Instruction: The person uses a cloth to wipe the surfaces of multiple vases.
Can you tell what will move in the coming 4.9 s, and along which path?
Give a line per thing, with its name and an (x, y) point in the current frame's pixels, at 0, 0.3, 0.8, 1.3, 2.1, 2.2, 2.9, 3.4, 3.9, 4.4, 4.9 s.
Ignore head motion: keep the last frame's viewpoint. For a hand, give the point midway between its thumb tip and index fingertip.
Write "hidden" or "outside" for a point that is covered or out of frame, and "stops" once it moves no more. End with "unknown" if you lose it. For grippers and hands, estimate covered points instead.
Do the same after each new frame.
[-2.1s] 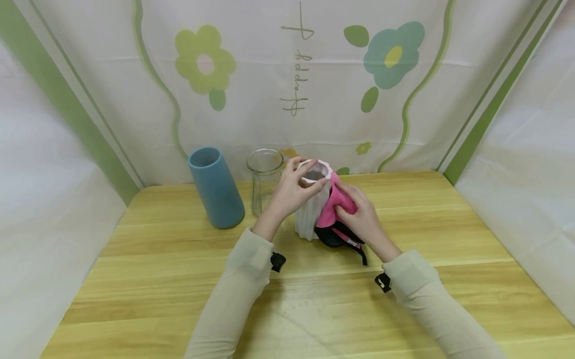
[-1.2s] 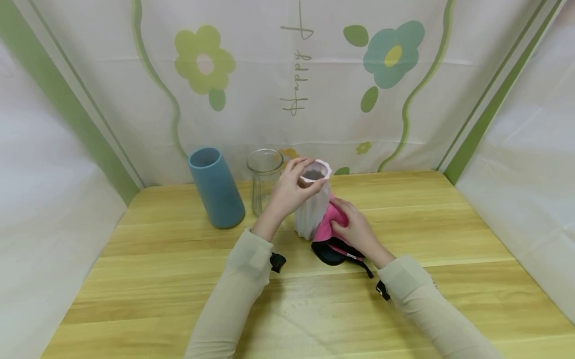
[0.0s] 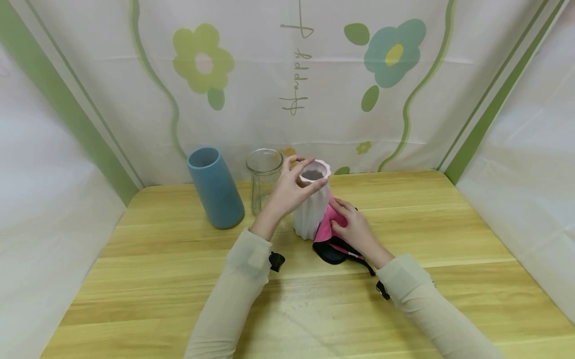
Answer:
pink and black cloth: (332, 231) (333, 230) (333, 213) (330, 232) (331, 217) (331, 214) (330, 233) (331, 212) (330, 216) (329, 231) (332, 209)
right hand: (331, 210) (331, 210) (335, 196) (330, 210) (333, 199) (334, 198) (329, 212) (334, 196) (332, 199) (330, 210) (335, 193)

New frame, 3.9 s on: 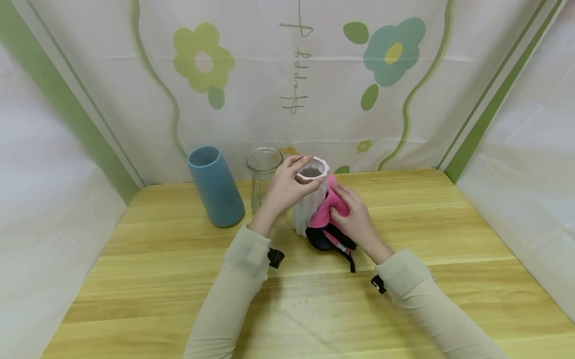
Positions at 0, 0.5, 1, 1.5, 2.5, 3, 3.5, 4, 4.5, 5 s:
pink and black cloth: (330, 214) (329, 229) (332, 208) (329, 221) (332, 208) (331, 229) (331, 215) (331, 206) (331, 229) (332, 205)
right hand: (332, 197) (330, 208) (335, 191) (330, 202) (335, 192) (331, 208) (333, 197) (335, 189) (330, 208) (336, 188)

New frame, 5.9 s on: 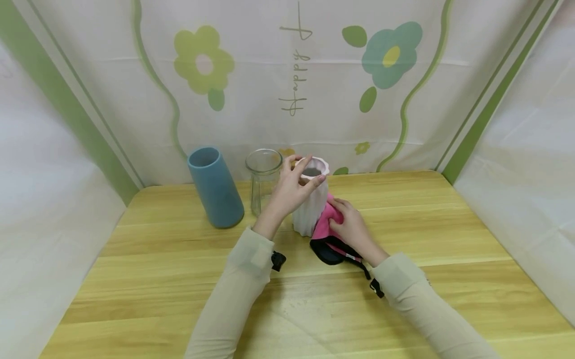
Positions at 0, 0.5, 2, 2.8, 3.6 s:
pink and black cloth: (329, 230) (330, 206) (331, 200) (330, 225) (331, 206)
right hand: (330, 210) (335, 190) (337, 183) (332, 205) (336, 189)

